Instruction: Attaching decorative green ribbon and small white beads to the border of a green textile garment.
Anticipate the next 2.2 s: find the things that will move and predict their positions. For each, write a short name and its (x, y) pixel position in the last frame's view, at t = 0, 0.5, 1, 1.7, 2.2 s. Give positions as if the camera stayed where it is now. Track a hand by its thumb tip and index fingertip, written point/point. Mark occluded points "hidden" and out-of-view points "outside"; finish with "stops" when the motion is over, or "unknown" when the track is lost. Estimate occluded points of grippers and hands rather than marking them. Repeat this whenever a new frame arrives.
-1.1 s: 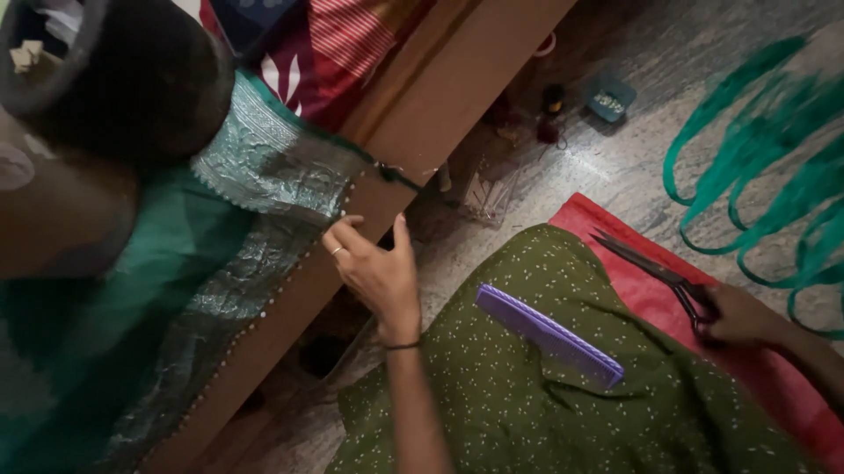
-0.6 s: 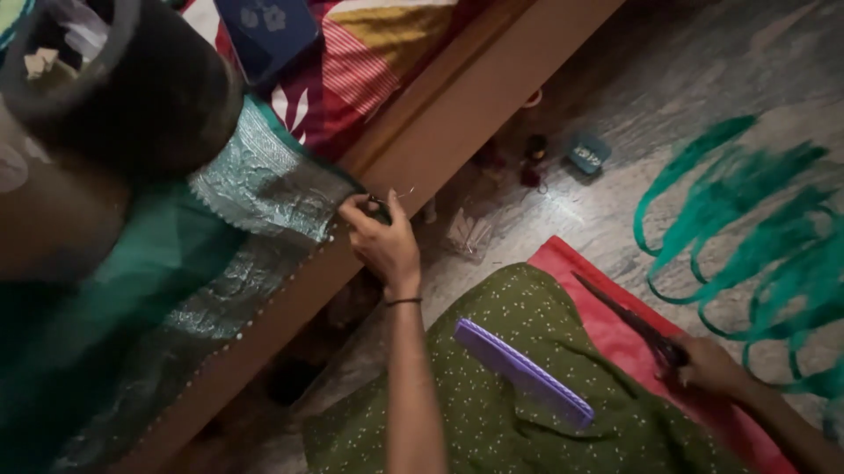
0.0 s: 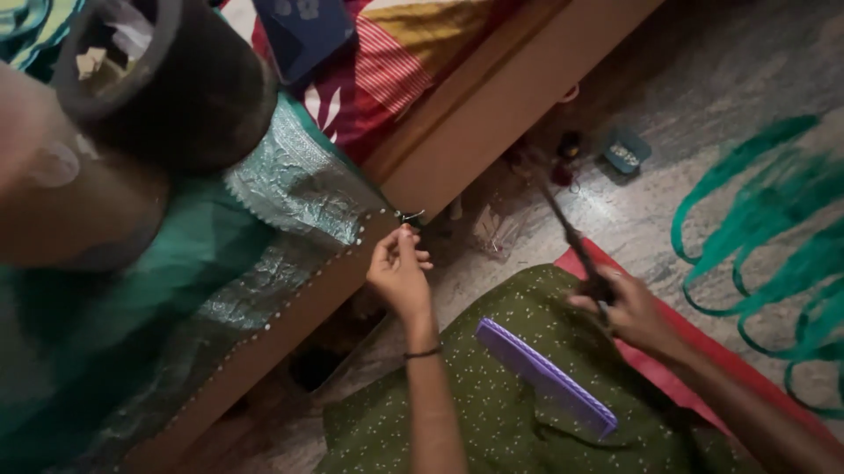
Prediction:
large black-handled scissors: (580, 250) (455, 161) (451, 159) (505, 229) (537, 290)
green ribbon end with white beads: (406, 221) (425, 239) (422, 237) (416, 236) (406, 238)
left hand: (403, 231)/(406, 228) (412, 238)/(415, 236) (414, 242)/(420, 242) (413, 250)/(418, 244) (395, 256)/(402, 256)
right hand: (571, 303)/(583, 297) (446, 237)/(453, 216) (442, 233)/(450, 214) (515, 279)/(542, 269) (599, 329)/(605, 329)

